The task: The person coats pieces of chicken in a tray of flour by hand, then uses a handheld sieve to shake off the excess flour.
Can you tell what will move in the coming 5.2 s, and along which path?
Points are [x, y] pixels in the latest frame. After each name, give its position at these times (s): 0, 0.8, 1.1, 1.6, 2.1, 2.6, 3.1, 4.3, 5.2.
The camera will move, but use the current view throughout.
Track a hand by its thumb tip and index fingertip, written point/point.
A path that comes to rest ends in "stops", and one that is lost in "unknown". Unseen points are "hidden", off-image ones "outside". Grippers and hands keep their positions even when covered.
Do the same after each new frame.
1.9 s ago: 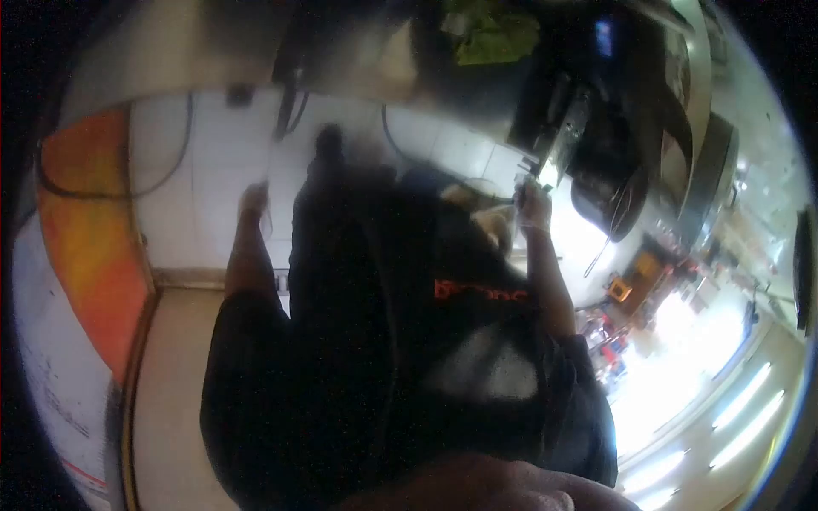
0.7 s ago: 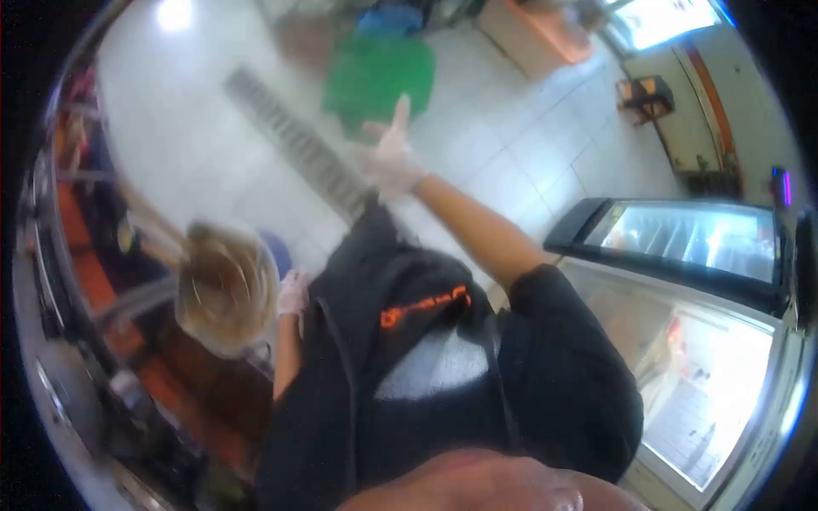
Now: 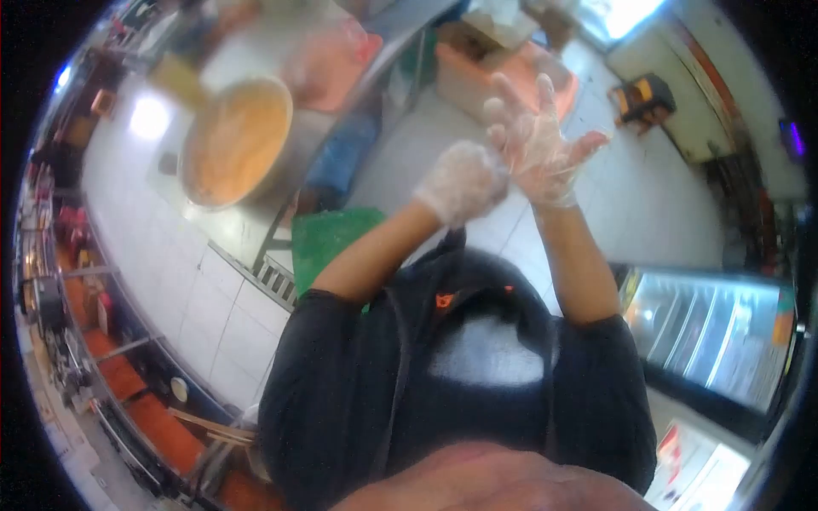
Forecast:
bunch of raw chicken pieces: hidden [359, 7] [359, 7] [359, 10] outside outside outside outside outside
left hand: [493, 187]/[486, 187] outside outside [356, 0]/[346, 7] outside outside outside/[382, 3] outside [375, 1]/[370, 6]
right hand: [609, 136]/[534, 73] outside outside [365, 5]/[352, 7] outside outside outside [368, 2]/[357, 4] outside

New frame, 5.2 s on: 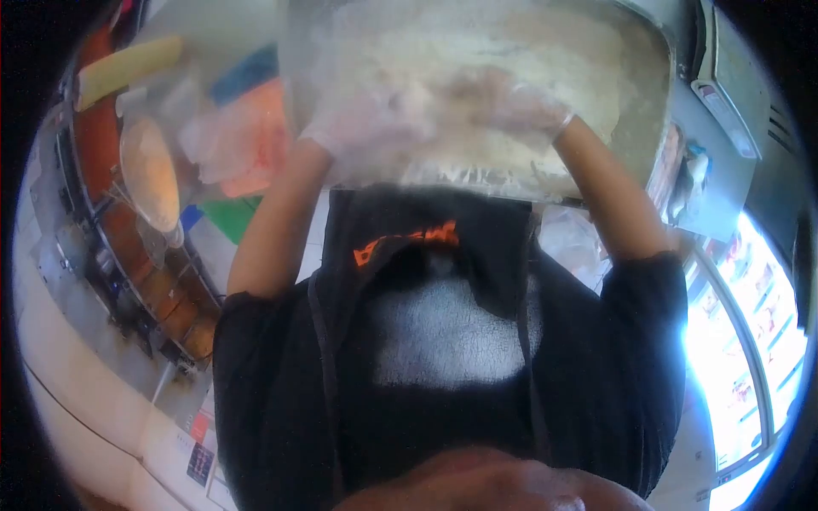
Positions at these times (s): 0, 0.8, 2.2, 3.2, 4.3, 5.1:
bunch of raw chicken pieces: [432, 105] [432, 95] [436, 118] [389, 86] [426, 79] [393, 96]
left hand: [391, 122]/[390, 109] [372, 96]/[379, 83] [441, 127]/[450, 105] [362, 77]/[354, 65] [372, 97]/[387, 71] [390, 105]/[385, 96]
right hand: [470, 97]/[470, 68] [461, 94]/[485, 61] [434, 130]/[418, 85] [395, 108]/[390, 58] [419, 77]/[417, 50] [395, 95]/[368, 69]

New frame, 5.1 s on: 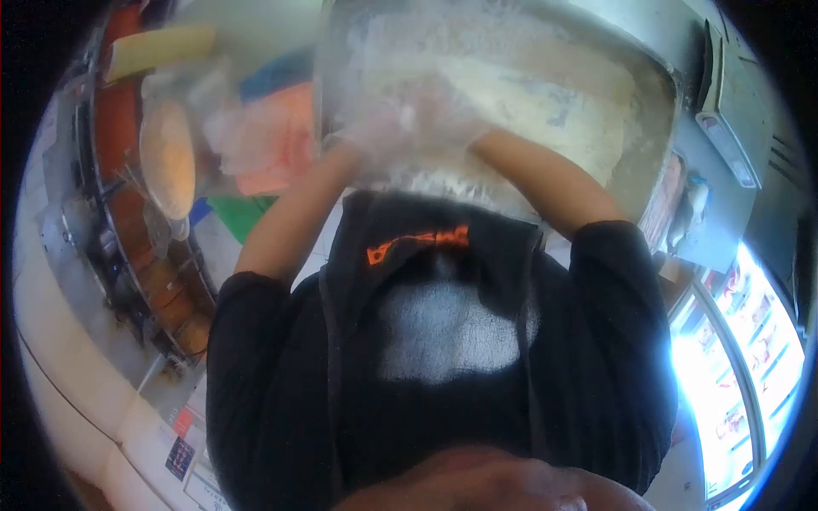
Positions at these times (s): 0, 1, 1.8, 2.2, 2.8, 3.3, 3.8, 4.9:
bunch of raw chicken pieces: [417, 112] [405, 110] [429, 101] [437, 100] [449, 123] [462, 117] [500, 103] outside
left hand: [415, 120]/[410, 112] [381, 88]/[385, 71] [392, 92]/[393, 81] [390, 89]/[389, 64] [391, 90]/[393, 73] [387, 87]/[389, 69] [399, 94]/[401, 84] [398, 83]/[403, 74]
right hand: [417, 112]/[395, 84] [429, 110]/[402, 79] [460, 121]/[438, 59] [464, 107]/[467, 84] [491, 132]/[503, 105] [476, 115]/[488, 104] [480, 100]/[503, 80] unknown

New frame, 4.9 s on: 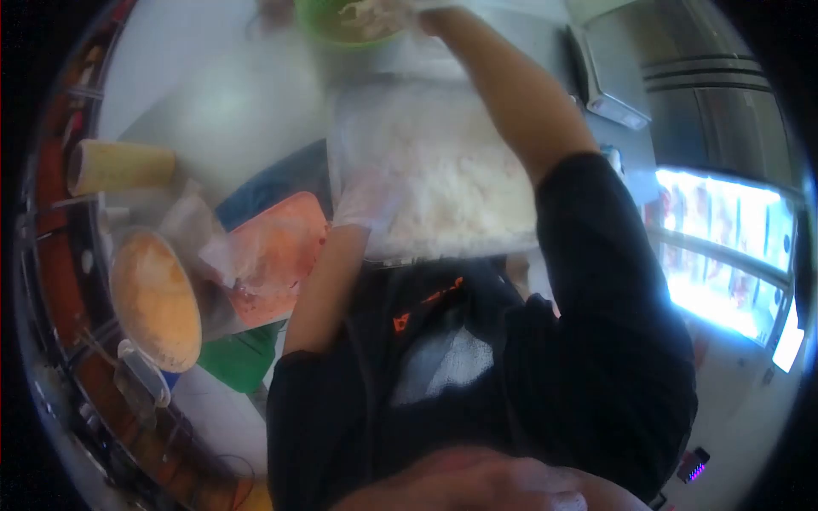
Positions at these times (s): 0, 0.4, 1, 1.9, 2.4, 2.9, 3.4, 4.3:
bunch of raw chicken pieces: [368, 18] [432, 78] [499, 161] [524, 146] [501, 178] [516, 147] [483, 56] [469, 138]
left hand: [399, 172]/[394, 164] [406, 200]/[414, 171] [434, 175]/[415, 173] [407, 179]/[403, 157] [400, 212]/[397, 194] [412, 176]/[401, 167] [400, 178]/[385, 169] [406, 119]/[395, 112]
right hand: outside outside [494, 163]/[490, 153] [520, 150]/[507, 145] [499, 176]/[497, 177] [514, 148]/[506, 136] [490, 34]/[473, 39] [469, 142]/[463, 141]

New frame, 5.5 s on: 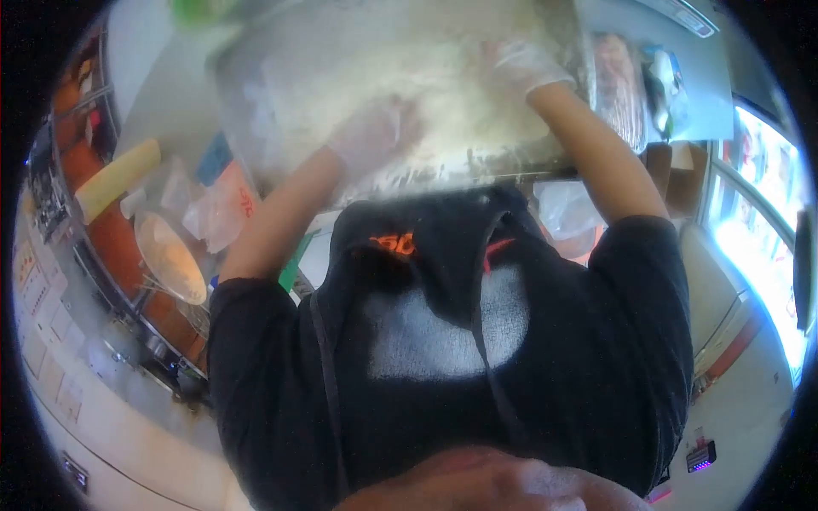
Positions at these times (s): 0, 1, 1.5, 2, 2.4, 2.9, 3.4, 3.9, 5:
bunch of raw chicken pieces: [498, 56] [429, 44] [436, 27] [426, 87] [419, 128] [446, 57] [457, 117] [440, 50] [443, 45]
left hand: [408, 135]/[416, 118] [381, 92]/[380, 80] [300, 104]/[299, 95] unknown
right hand: [487, 55]/[489, 47] [419, 53]/[418, 43] [417, 25]/[419, 21] unknown

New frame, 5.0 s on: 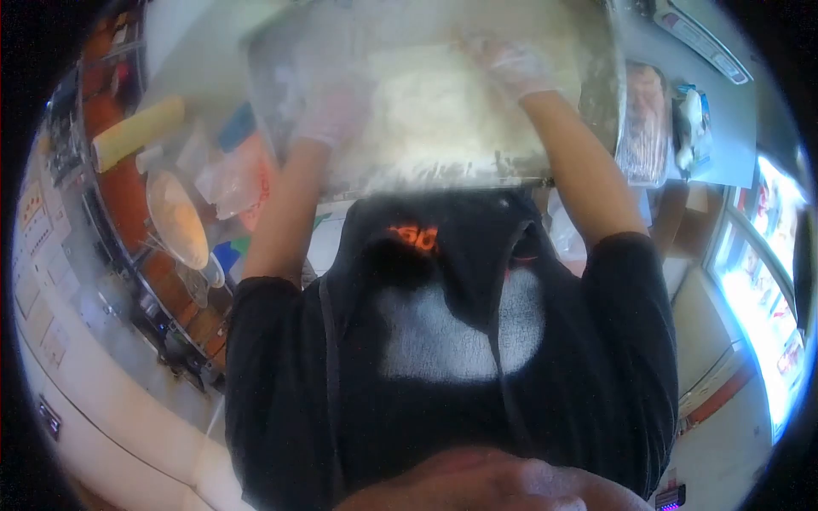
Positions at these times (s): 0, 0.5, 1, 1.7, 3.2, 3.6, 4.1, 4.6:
bunch of raw chicken pieces: [483, 51] [418, 71] [478, 39] [579, 83] [578, 72] [569, 65] [559, 66] [554, 70]
left hand: [370, 99]/[358, 81] [368, 76]/[363, 65] [359, 137]/[346, 124] [473, 93]/[484, 81] [476, 140]/[477, 136] [394, 105]/[402, 81] [396, 104]/[396, 94] [427, 90]/[422, 81]
right hand: [476, 48]/[480, 30] [440, 38]/[421, 52] [473, 27]/[456, 32] [594, 58]/[576, 55] [597, 49]/[587, 47] [583, 61]/[575, 40] [566, 57]/[554, 42] [566, 53]/[552, 40]

